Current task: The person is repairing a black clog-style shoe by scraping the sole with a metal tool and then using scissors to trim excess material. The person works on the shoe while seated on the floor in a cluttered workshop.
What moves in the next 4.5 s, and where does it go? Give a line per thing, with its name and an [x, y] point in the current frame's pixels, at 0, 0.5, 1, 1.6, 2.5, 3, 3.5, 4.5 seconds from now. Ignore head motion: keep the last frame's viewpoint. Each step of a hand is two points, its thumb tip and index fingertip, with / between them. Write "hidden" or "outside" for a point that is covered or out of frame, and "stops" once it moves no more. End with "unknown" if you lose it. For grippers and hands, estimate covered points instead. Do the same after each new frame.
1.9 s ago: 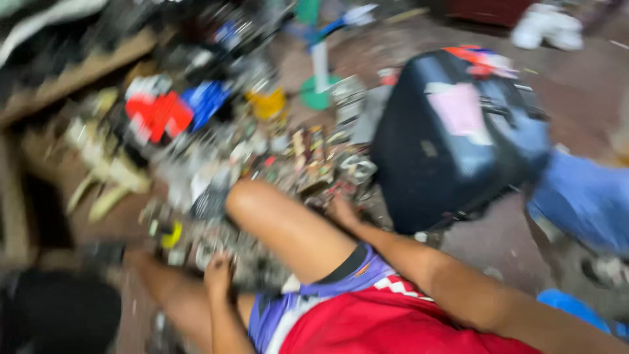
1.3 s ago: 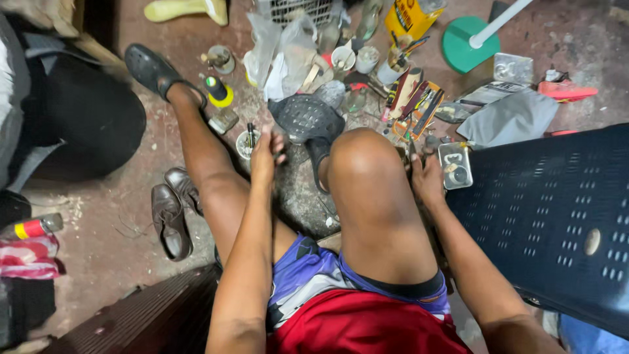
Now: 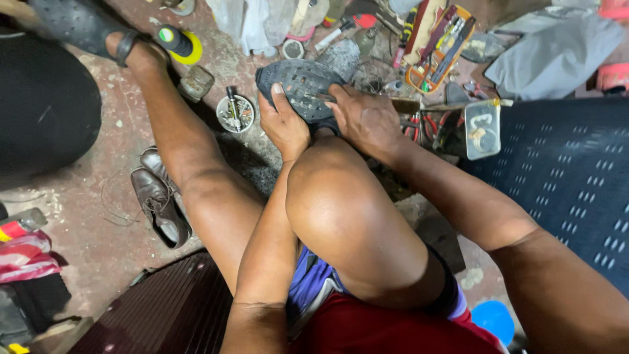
black perforated rubber shoe sole: [301, 88] [309, 104] [345, 101] [350, 85] [335, 97] [338, 99] [345, 99] [345, 96]
metal scissors: [356, 100] [361, 100] [373, 83] [385, 58] [374, 96] [375, 103] [383, 98] [382, 99]
left hand: [275, 89]/[275, 80] [280, 98]/[252, 75] [307, 82]/[296, 78] [310, 74]/[299, 66] [312, 77]/[300, 78] [313, 74]/[301, 74] [317, 76]/[305, 76] [318, 80]/[307, 81]
right hand: [331, 110]/[334, 94] [334, 105]/[341, 90] [361, 96]/[370, 77] [367, 76]/[383, 45] [341, 106]/[342, 91] [341, 108]/[339, 92] [343, 108]/[342, 92] [347, 114]/[346, 97]

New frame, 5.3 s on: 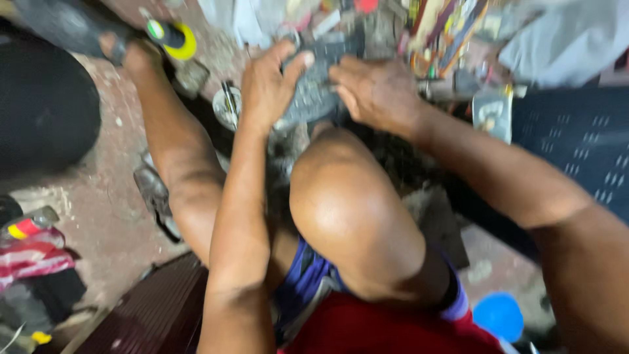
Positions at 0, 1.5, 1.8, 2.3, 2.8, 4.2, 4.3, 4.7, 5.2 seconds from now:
black perforated rubber shoe sole: [318, 75] [320, 81] [316, 79] [315, 84] [321, 69] [324, 86] [320, 76] [330, 80] [322, 83]
metal scissors: [375, 87] [361, 96] [362, 78] [373, 80] [376, 95] [376, 95] [371, 85] [384, 105] [376, 75]
left hand: [308, 62]/[292, 63] [306, 49]/[293, 52] [305, 52]/[292, 61] [306, 46]/[293, 58] [304, 49]/[293, 60] [312, 56]/[297, 53] [313, 60]/[300, 58] [316, 63]/[299, 62] [307, 57]/[300, 67]
right hand: [335, 94]/[336, 83] [336, 96]/[337, 80] [339, 84]/[335, 67] [340, 85]/[332, 66] [339, 95]/[337, 88] [346, 88]/[350, 76] [345, 97]/[348, 87] [349, 104]/[353, 97] [342, 87]/[350, 75]

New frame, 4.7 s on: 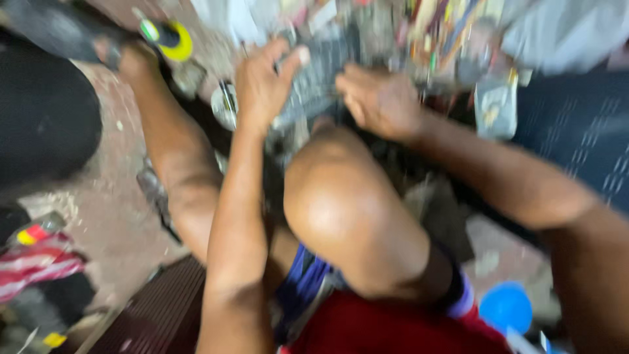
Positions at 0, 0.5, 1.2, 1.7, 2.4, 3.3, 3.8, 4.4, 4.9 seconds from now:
black perforated rubber shoe sole: [318, 73] [310, 77] [306, 77] [308, 79] [304, 74] [304, 82] [308, 65] [309, 74] [306, 72]
metal scissors: [375, 94] [365, 64] [359, 70] [371, 67] [363, 78] [360, 98] [365, 82] [363, 87] [362, 76]
left hand: [302, 56]/[285, 57] [292, 51]/[286, 62] [290, 50]/[283, 63] [291, 48]/[290, 47] [291, 56]/[282, 57] [289, 50]/[276, 51] [293, 51]/[278, 55] [296, 52]/[280, 54] [292, 58]/[278, 58]
right hand: [340, 96]/[342, 89] [331, 79]/[339, 66] [329, 82]/[334, 68] [336, 73]/[344, 60] [325, 91]/[328, 77] [334, 98]/[324, 82] [334, 100]/[329, 86] [334, 101]/[333, 91] [335, 85]/[338, 74]

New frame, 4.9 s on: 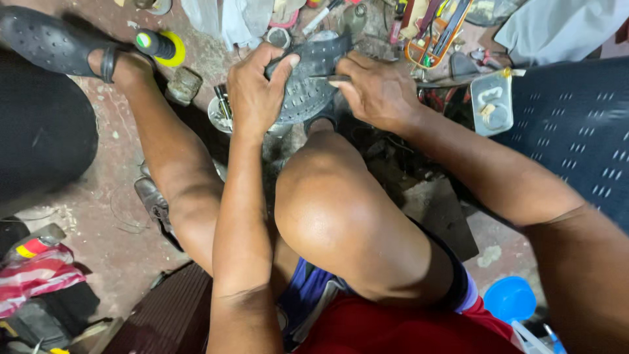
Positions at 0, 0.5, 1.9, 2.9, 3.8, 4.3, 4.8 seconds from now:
black perforated rubber shoe sole: [309, 77] [312, 63] [305, 87] [306, 84] [305, 76] [309, 87] [308, 94]
metal scissors: [364, 81] [364, 83] [364, 112] [366, 94] [358, 94] [364, 97] [359, 105]
right hand: [337, 89]/[340, 78] [338, 101]/[338, 91] [340, 118]/[340, 106] [324, 105]/[335, 92] [316, 105]/[328, 95] [330, 115]/[327, 99] [327, 116]/[322, 101]

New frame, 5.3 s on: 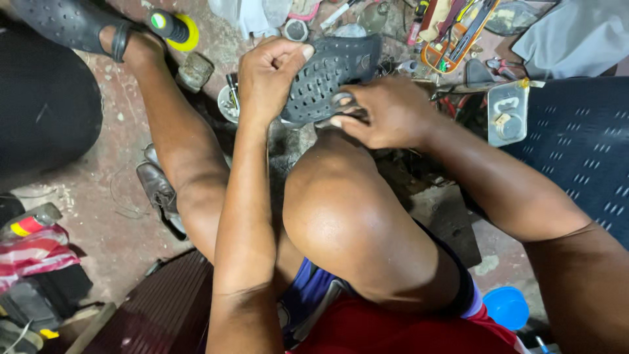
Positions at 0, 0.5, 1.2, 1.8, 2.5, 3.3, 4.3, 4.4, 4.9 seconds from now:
metal scissors: [352, 110] [361, 86] [362, 83] [366, 80] [369, 89] [365, 85] [363, 85] [363, 84] [365, 94]
left hand: [310, 51]/[304, 50] [308, 53]/[302, 57] [311, 51]/[303, 55] [310, 43]/[300, 50] [311, 49]/[306, 56] [298, 59]/[292, 74] [304, 67]/[295, 80] stops
right hand: [344, 127]/[351, 109] [327, 100]/[333, 82] [323, 87]/[337, 76] [326, 92]/[331, 75] [327, 104]/[335, 89] [320, 95]/[326, 76] [319, 95]/[324, 78] [316, 97]/[323, 74] [322, 105]/[329, 88]

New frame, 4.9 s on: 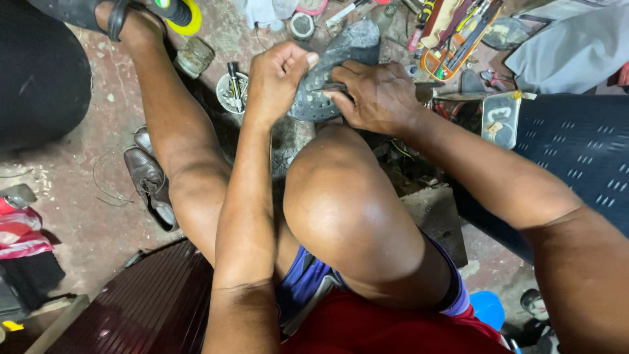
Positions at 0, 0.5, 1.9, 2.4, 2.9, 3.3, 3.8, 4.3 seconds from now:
black perforated rubber shoe sole: [332, 69] [337, 67] [336, 47] [324, 81] [308, 129] [282, 310] [286, 246] [332, 172]
metal scissors: [374, 87] [376, 97] [365, 70] [364, 122] [362, 197] [359, 286] [373, 239] [407, 158]
left hand: [313, 52]/[306, 63] [315, 51]/[304, 61] [307, 85]/[287, 55] [326, 73]/[318, 72] [278, 173]/[275, 170] [219, 339]/[211, 302] [272, 276]/[274, 241] [321, 212]/[331, 191]
right hand: [330, 95]/[338, 78] [330, 107]/[340, 96] [318, 60]/[334, 49] [260, 61]/[273, 47] [311, 120]/[321, 94] [319, 293]/[305, 230] [327, 244]/[345, 217] [380, 142]/[399, 124]

